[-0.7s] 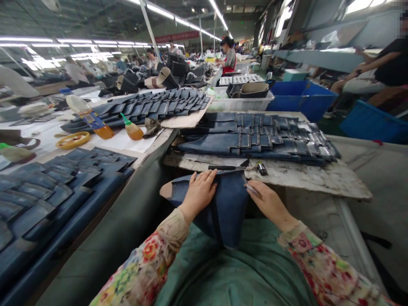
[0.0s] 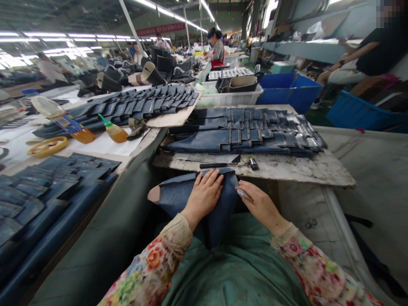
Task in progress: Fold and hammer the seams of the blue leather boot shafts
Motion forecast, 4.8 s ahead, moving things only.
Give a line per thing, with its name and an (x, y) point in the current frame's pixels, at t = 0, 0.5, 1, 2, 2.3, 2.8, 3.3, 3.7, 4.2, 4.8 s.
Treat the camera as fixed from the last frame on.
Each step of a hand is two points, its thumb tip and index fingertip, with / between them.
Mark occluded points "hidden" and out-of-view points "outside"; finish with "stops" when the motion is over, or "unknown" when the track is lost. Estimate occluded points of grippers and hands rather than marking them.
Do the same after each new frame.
blue leather boot shaft: (207, 204) (208, 204) (205, 200) (201, 199) (201, 202) (201, 203) (199, 204) (196, 202) (198, 206) (195, 207)
small grey scraper tool: (244, 195) (247, 193) (237, 171) hidden hidden (201, 182) (201, 183) (197, 182) (195, 179) hidden
left hand: (221, 187)/(224, 177) (229, 182)/(231, 178) (231, 183)/(233, 176) (199, 189)/(202, 183) (193, 197)/(195, 184) (195, 194)/(195, 184) (194, 192)/(198, 187) (194, 192)/(196, 187) (193, 194)/(195, 185) (180, 197)/(183, 188)
right hand: (242, 195)/(235, 190) (244, 192)/(239, 185) (239, 177)/(234, 170) (208, 186)/(202, 180) (207, 185)/(202, 182) (204, 186)/(200, 182) (204, 187)/(199, 185) (200, 185)/(197, 184) (200, 182)/(194, 179) (191, 189)/(181, 186)

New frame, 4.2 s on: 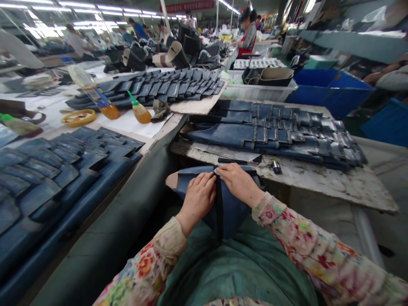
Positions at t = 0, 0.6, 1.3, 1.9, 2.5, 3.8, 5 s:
blue leather boot shaft: (218, 200) (215, 200) (213, 198) (220, 200) (230, 194) (222, 197) (227, 197)
small hammer with black handle: (248, 163) (248, 163) (248, 163) (248, 163) (250, 162) (197, 188) (235, 179)
small grey scraper tool: (217, 172) hidden hidden hidden (232, 181) (243, 186) (245, 188)
left hand: (214, 187)/(217, 178) (201, 187)/(203, 178) (177, 187)/(180, 179) (185, 185)/(187, 175) (229, 160)/(229, 156) (182, 206)/(178, 213) (223, 189)/(215, 196)
right hand: (222, 176)/(216, 172) (212, 182)/(203, 176) (184, 183)/(176, 179) (215, 182)/(204, 175) (242, 192)/(230, 182) (253, 199)/(241, 188) (255, 201)/(243, 189)

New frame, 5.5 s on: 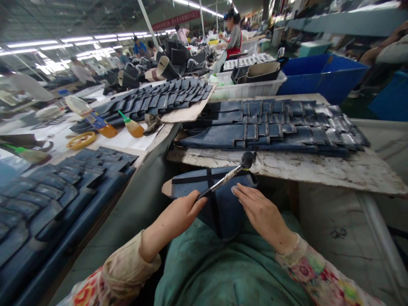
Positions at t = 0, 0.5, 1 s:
small hammer with black handle: (223, 180) (155, 198) hidden
left hand: (204, 200)/(199, 208) (141, 226)/(142, 230) unknown

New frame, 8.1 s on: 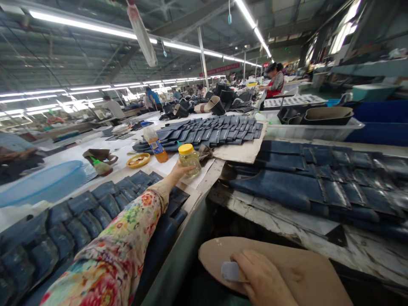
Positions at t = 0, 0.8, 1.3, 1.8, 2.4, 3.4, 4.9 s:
blue leather boot shaft: outside outside outside outside outside hidden (347, 204)
small grey scraper tool: (233, 272) (232, 268) (230, 268) (244, 270) (248, 274) (277, 279) hidden
left hand: (196, 167)/(193, 157) (194, 173)/(190, 163) (196, 171)/(192, 164) (207, 192)/(199, 173) (233, 286)/(228, 257) outside (183, 218)/(181, 200)
right hand: (250, 278)/(231, 267) (248, 274)/(233, 268) (247, 275)/(235, 271) (258, 277)/(245, 269) (261, 284)/(250, 272) (277, 291)/(274, 279) unknown

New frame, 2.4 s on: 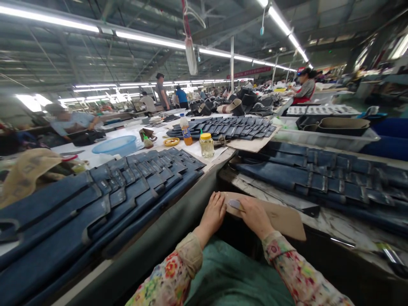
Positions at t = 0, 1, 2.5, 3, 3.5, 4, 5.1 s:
blue leather boot shaft: (48, 208) (25, 235) (282, 148) (250, 150) (274, 201) (280, 215) (275, 224)
small grey scraper tool: (235, 204) (251, 208) outside (315, 110) (301, 168) (325, 202) (322, 249)
left hand: (225, 206)/(225, 197) (115, 206)/(116, 196) (209, 144)/(208, 142) (193, 157)/(191, 153) (223, 208)/(223, 200) (243, 188)/(245, 183) (290, 221)/(299, 213)
right hand: (242, 208)/(236, 204) (249, 210)/(251, 211) (383, 133)/(382, 125) (308, 119)/(297, 119) (297, 174)/(305, 177) (317, 204)/(309, 199) (319, 247)/(309, 231)

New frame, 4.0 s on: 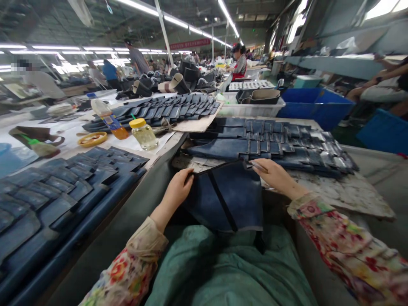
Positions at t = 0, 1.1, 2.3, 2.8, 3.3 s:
blue leather boot shaft: (224, 196) (222, 205) (214, 200) (215, 194) (211, 193)
small grey scraper tool: (258, 166) (260, 205) (260, 199) (270, 188) (248, 187)
left hand: (191, 176)/(193, 170) (237, 192)/(243, 181) (238, 193)/(242, 186) (255, 195)/(254, 185) (240, 194)/(242, 187)
right hand: (253, 170)/(248, 166) (258, 205)/(251, 194) (254, 198)/(254, 201) (267, 191)/(267, 178) (252, 190)/(247, 184)

